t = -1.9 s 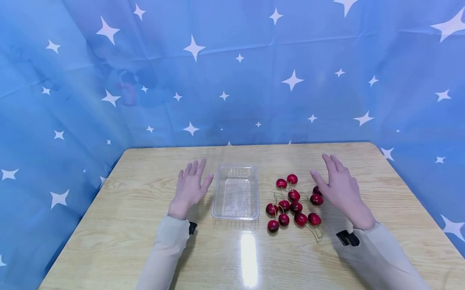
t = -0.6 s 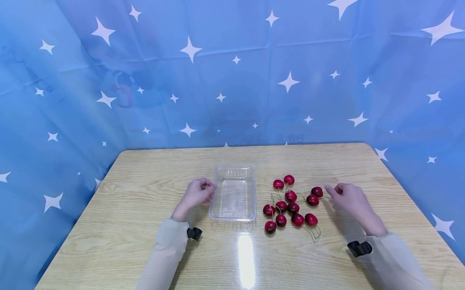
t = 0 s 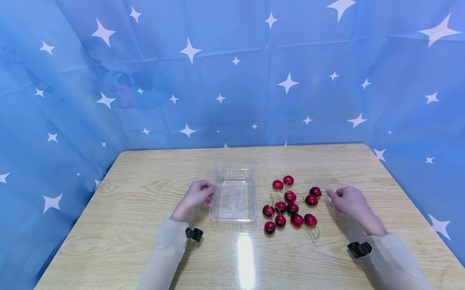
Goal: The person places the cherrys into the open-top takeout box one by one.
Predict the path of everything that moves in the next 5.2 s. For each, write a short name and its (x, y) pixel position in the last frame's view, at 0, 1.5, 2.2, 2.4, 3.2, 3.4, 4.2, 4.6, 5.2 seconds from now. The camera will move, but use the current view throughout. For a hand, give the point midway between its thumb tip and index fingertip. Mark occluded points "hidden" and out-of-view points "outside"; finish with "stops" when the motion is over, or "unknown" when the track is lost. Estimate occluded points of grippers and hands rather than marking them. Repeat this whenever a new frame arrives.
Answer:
pair of red cherries: (313, 197) (310, 191) (301, 187) (298, 186) (283, 181) (278, 181) (265, 177) (259, 176) (241, 175)
right hand: (339, 199) (333, 191) (324, 186) (320, 184) (305, 179) (301, 178) (287, 174) (279, 172) (261, 171)

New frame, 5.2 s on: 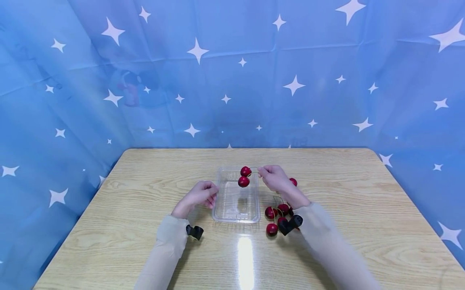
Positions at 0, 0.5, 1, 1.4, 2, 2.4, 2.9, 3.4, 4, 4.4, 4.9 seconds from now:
pair of red cherries: (245, 176) (235, 177) (230, 179) (230, 183) stops
right hand: (264, 173) (253, 173) (247, 173) (246, 176) (246, 178) (245, 178) (243, 175) (252, 173) (264, 171) (272, 172) (283, 176)

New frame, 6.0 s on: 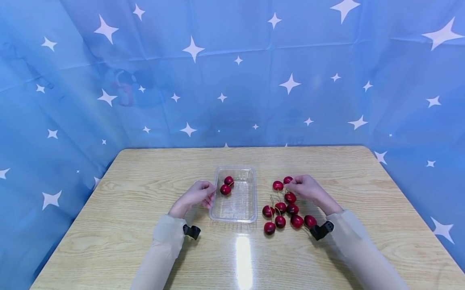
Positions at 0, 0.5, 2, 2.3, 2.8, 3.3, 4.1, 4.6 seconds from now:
pair of red cherries: (283, 184) (283, 183) (278, 180) (277, 177) (274, 173) (269, 170) (255, 167) (246, 170)
right hand: (295, 188) (292, 190) (293, 185) (292, 183) (288, 179) (282, 176) (268, 172) (259, 176)

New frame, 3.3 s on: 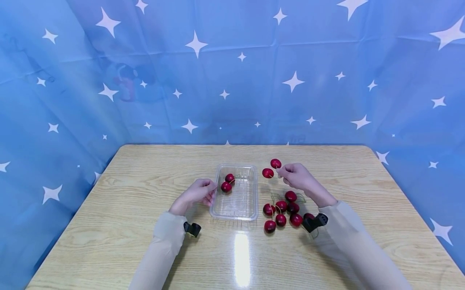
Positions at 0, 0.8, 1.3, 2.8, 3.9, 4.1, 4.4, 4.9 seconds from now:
pair of red cherries: (272, 168) (257, 166) (248, 168) (242, 182) stops
right hand: (284, 175) (269, 171) (261, 174) (254, 183) (255, 182) (255, 181) (256, 179) (263, 177)

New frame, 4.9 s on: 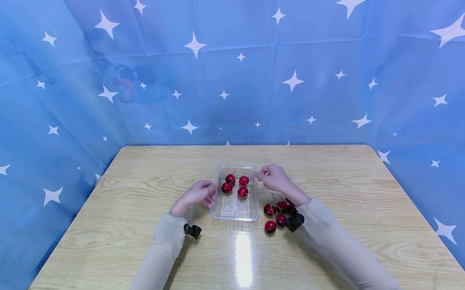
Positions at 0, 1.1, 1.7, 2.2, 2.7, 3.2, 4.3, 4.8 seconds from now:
pair of red cherries: (276, 223) (276, 223) (276, 223) (275, 223) (273, 224) (268, 218) (269, 195) (267, 187)
right hand: (263, 178) (276, 185) (278, 198) (278, 205) (280, 206) (281, 203) (287, 185) (285, 178)

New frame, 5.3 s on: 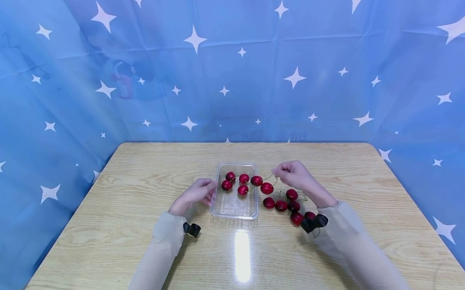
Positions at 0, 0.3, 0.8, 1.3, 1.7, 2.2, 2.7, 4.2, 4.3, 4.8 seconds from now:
pair of red cherries: (262, 184) (257, 184) (251, 185) (242, 188) (236, 191) (232, 196) (230, 198) stops
right hand: (280, 175) (275, 175) (268, 175) (260, 179) (253, 185) (248, 189) (245, 192) (264, 179) (267, 178) (277, 181)

